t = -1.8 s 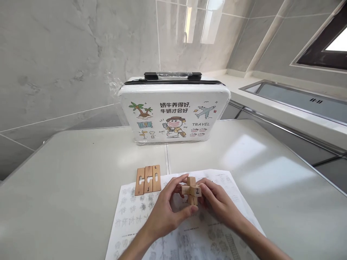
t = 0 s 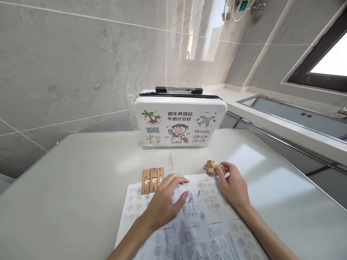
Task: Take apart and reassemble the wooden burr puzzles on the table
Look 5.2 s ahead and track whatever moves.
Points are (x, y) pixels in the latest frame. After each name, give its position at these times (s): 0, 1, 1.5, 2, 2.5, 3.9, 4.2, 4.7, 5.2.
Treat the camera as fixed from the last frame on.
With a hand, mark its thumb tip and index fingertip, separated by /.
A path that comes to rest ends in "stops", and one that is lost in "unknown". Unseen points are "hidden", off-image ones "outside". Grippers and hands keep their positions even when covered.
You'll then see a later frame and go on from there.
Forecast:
flat wooden piece with C-shaped notch: (145, 181) (147, 186) (149, 190) (159, 203) (154, 202) (155, 191) stops
flat wooden piece with G-shaped notch: (153, 180) (154, 183) (156, 186) (166, 200) (163, 199) (181, 200) (175, 194) stops
flat wooden piece with closed oval slot: (160, 177) (161, 180) (162, 182) (174, 197) (174, 199) (191, 182) (186, 184) (187, 186) (186, 188)
left hand: (187, 192)/(191, 186) (162, 194)/(160, 168) (164, 196)/(164, 170) (175, 219)/(176, 181) (163, 213)/(170, 184) (171, 206)/(170, 213) (169, 198)/(166, 209) (170, 197)/(172, 204) (170, 198)/(173, 206)
right hand: (218, 167)/(220, 166) (176, 195)/(173, 193) (177, 193)/(174, 193) (184, 192)/(180, 192) (176, 215)/(172, 185) (192, 177)/(188, 184) (188, 187)/(181, 177) (184, 197)/(184, 174) (183, 200)/(182, 176)

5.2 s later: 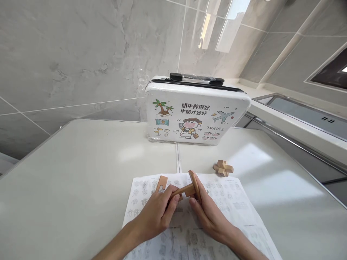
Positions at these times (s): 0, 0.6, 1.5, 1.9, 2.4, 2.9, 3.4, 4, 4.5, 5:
flat wooden piece with C-shaped notch: (161, 186) (161, 186) (161, 186) (161, 186) (161, 186) (162, 186) (162, 181) (167, 180) (172, 190) (180, 201)
flat wooden piece with G-shaped notch: (182, 191) (182, 191) (183, 191) (184, 192) (186, 194) (194, 186) (192, 186) (187, 192) (189, 191) (190, 191)
flat wooden piece with closed oval slot: (195, 186) (194, 187) (191, 189) (189, 191) (187, 191) (196, 183) (195, 180) (189, 187) (190, 188) (187, 188)
left hand: (178, 196)/(180, 204) (179, 195)/(181, 204) (179, 194)/(180, 205) (181, 197)/(183, 205) (183, 200)/(182, 210) (169, 187)/(158, 182) (165, 180)/(156, 191) (166, 176)/(164, 189) (180, 193)/(173, 200) (182, 205)/(178, 212)
right hand: (191, 199)/(191, 173) (191, 201)/(192, 174) (189, 199)/(185, 176) (188, 199)/(184, 178) (189, 200)/(183, 180) (196, 192)/(192, 171) (202, 184)/(194, 169) (196, 191)/(190, 172) (197, 190)/(192, 172) (189, 203)/(182, 209)

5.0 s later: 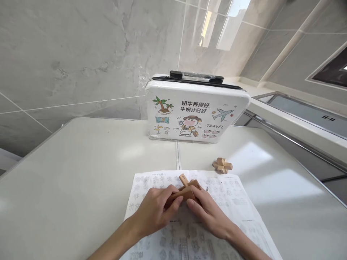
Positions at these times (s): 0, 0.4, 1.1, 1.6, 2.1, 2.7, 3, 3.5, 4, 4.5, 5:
flat wooden piece with C-shaped notch: (179, 196) (181, 200) (195, 186) (199, 186) (189, 180) (187, 184) (182, 184) (181, 187) (176, 191) (175, 194) (191, 179)
flat wooden piece with G-shaped notch: (189, 187) (187, 189) (168, 176) (172, 178) (172, 179) (176, 184) (180, 191) (181, 197) (183, 200) (183, 200) (190, 176)
flat wooden piece with closed oval slot: (186, 184) (187, 186) (170, 168) (173, 173) (174, 175) (176, 178) (178, 183) (180, 188) (181, 192) (183, 198) (189, 176)
left hand: (181, 200)/(177, 207) (182, 194)/(177, 201) (170, 175)/(173, 181) (172, 179)/(178, 183) (173, 179)/(177, 188) (175, 183)/(184, 191) (180, 192)/(186, 203) (183, 203)/(181, 216) (185, 209)/(181, 222) (183, 209)/(181, 225) (171, 182)/(174, 205)
right hand: (188, 198)/(181, 204) (193, 193)/(196, 210) (201, 177)/(199, 183) (202, 175)/(191, 172) (197, 184)/(191, 180) (194, 186)/(191, 182) (191, 188)/(187, 187) (190, 192)/(188, 191) (186, 194)/(186, 196) (187, 199)/(189, 200) (194, 184)/(194, 194)

